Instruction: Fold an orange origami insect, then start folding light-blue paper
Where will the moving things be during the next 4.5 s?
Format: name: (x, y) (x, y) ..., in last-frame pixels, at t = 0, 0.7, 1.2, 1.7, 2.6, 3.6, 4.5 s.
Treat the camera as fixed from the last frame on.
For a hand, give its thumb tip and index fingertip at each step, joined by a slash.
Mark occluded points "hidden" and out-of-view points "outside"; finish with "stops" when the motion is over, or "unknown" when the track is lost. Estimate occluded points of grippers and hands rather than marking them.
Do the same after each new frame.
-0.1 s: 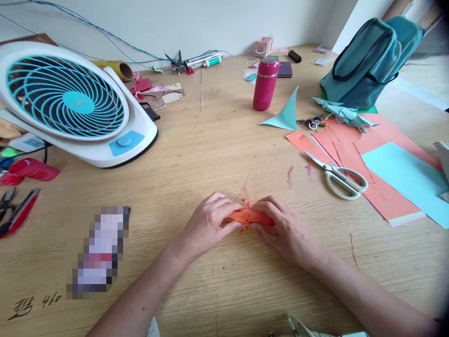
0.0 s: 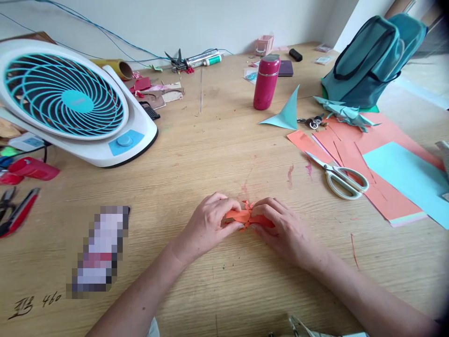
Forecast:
orange origami insect: (247, 217) (246, 216) (247, 216) (248, 216) (256, 220) (248, 217) (250, 211)
left hand: (240, 222)/(241, 214) (238, 222)/(241, 217) (237, 220)/(243, 215) (239, 220)/(246, 213) (236, 233)/(252, 229) (240, 223)/(246, 213) (238, 219)/(241, 212)
right hand: (255, 223)/(251, 221) (255, 224)/(251, 221) (255, 223)/(251, 214) (256, 224)/(246, 212) (271, 228)/(262, 230) (255, 223)/(247, 214) (264, 209)/(259, 206)

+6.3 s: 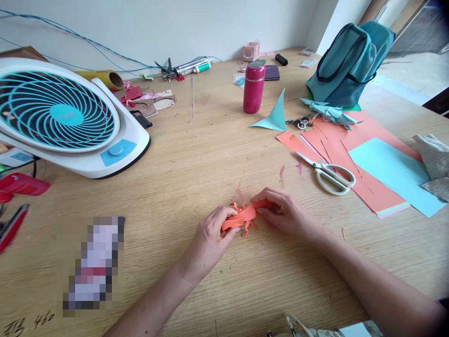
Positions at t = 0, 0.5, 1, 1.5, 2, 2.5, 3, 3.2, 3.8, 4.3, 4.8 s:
orange origami insect: (245, 215) (244, 218) (243, 220) (242, 223) (242, 223) (242, 224) (243, 224) (244, 221) (244, 222) (243, 220) (246, 225)
left hand: (235, 227)/(239, 218) (234, 227)/(237, 219) (235, 230)/(235, 221) (234, 227)/(235, 224) (234, 227)/(236, 225) (232, 224)/(237, 223) (238, 230)/(240, 225) (237, 229)/(239, 225) (235, 226)/(235, 223) (230, 230)/(239, 231) (239, 232)/(243, 229)
right hand: (261, 210)/(252, 209) (258, 213)/(249, 213) (252, 223)/(246, 213) (250, 226)/(244, 225) (251, 228)/(243, 223) (253, 228)/(240, 220) (251, 228)/(240, 220) (252, 228)/(242, 213) (255, 231)/(245, 218) (259, 229)/(248, 228) (254, 223)/(250, 226)

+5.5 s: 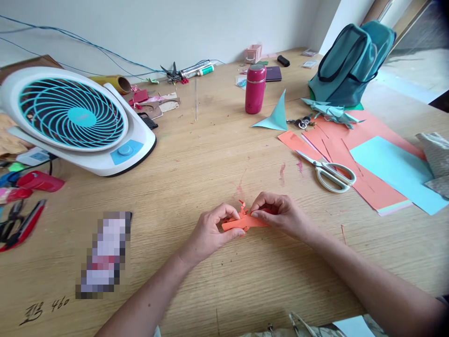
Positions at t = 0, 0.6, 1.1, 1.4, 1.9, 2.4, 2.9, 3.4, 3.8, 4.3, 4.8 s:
orange origami insect: (245, 221) (247, 215) (248, 216) (249, 216) (248, 220) (247, 218) (252, 211) (242, 221) (246, 222) (242, 224) (243, 220)
left hand: (243, 232)/(237, 222) (232, 216)/(234, 205) (240, 223)/(237, 205) (239, 221)/(240, 211) (243, 226)/(242, 218) (244, 230)/(243, 214) (238, 219)/(237, 208) (231, 217)/(231, 223) (237, 227)/(239, 228) (241, 232)/(233, 240) (238, 224)/(236, 230)
right hand: (250, 213)/(252, 215) (258, 203)/(254, 199) (267, 216)/(260, 198) (268, 225)/(252, 213) (261, 225)/(251, 220) (259, 225)/(244, 211) (267, 216)/(256, 205) (246, 230)/(243, 222) (249, 224)/(251, 220) (246, 229)/(247, 224) (255, 226)/(248, 225)

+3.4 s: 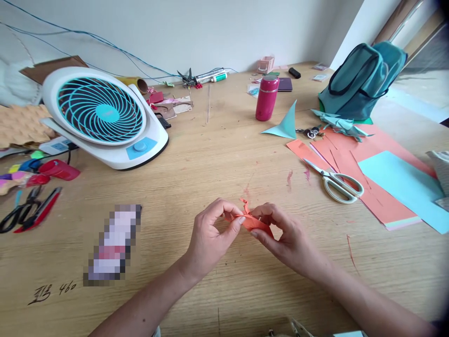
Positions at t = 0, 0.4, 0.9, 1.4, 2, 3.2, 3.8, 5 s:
orange origami insect: (250, 221) (254, 222) (251, 224) (252, 220) (254, 218) (252, 216) (257, 211) (260, 213)
left hand: (240, 217)/(240, 222) (247, 225)/(248, 226) (250, 231)/(243, 237) (246, 224)/(245, 229) (248, 224)/(247, 227) (245, 219)/(245, 224) (250, 200)/(250, 209) (255, 206)/(249, 211)
right hand: (253, 230)/(251, 222) (257, 225)/(259, 221) (255, 229)/(255, 224) (262, 227)/(257, 225) (271, 224)/(260, 227) (258, 223)/(250, 222) (266, 210)/(260, 210) (266, 215)/(265, 214)

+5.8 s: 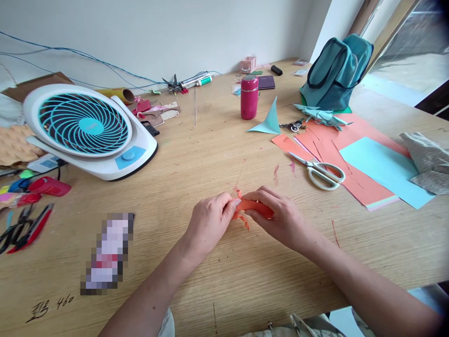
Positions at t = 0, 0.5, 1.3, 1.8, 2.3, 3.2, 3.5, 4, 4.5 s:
orange origami insect: (246, 207) (247, 213) (253, 215) (252, 219) (253, 215) (252, 215) (254, 208) (251, 210) (239, 201)
left hand: (236, 201)/(229, 217) (237, 202)/(237, 197) (251, 221)/(257, 212) (253, 220)/(264, 200) (252, 218)/(261, 203) (252, 216)/(259, 203) (253, 218)/(253, 198) (252, 213)/(254, 215) (226, 207)/(247, 205)
right hand: (249, 209)/(242, 203) (250, 218)/(242, 212) (263, 201)/(269, 187) (259, 204)/(256, 188) (259, 203)/(256, 195) (260, 202)/(259, 204) (270, 185)/(263, 180) (261, 197)/(264, 193) (260, 224)/(255, 236)

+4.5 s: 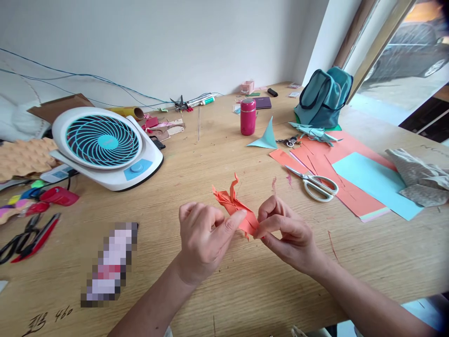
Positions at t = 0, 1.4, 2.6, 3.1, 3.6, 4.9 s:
orange origami insect: (239, 210) (241, 204) (236, 203) (236, 206) (240, 206) (259, 220)
left hand: (228, 216)/(246, 213) (242, 217)/(233, 188) (244, 215)/(223, 207) (249, 215)/(242, 208) (250, 215)/(242, 212) (262, 226)/(262, 237)
right hand: (258, 232)/(253, 242) (247, 222)/(255, 225) (242, 223)/(249, 228) (240, 227)/(248, 233) (241, 230)/(248, 238) (265, 231)/(248, 223)

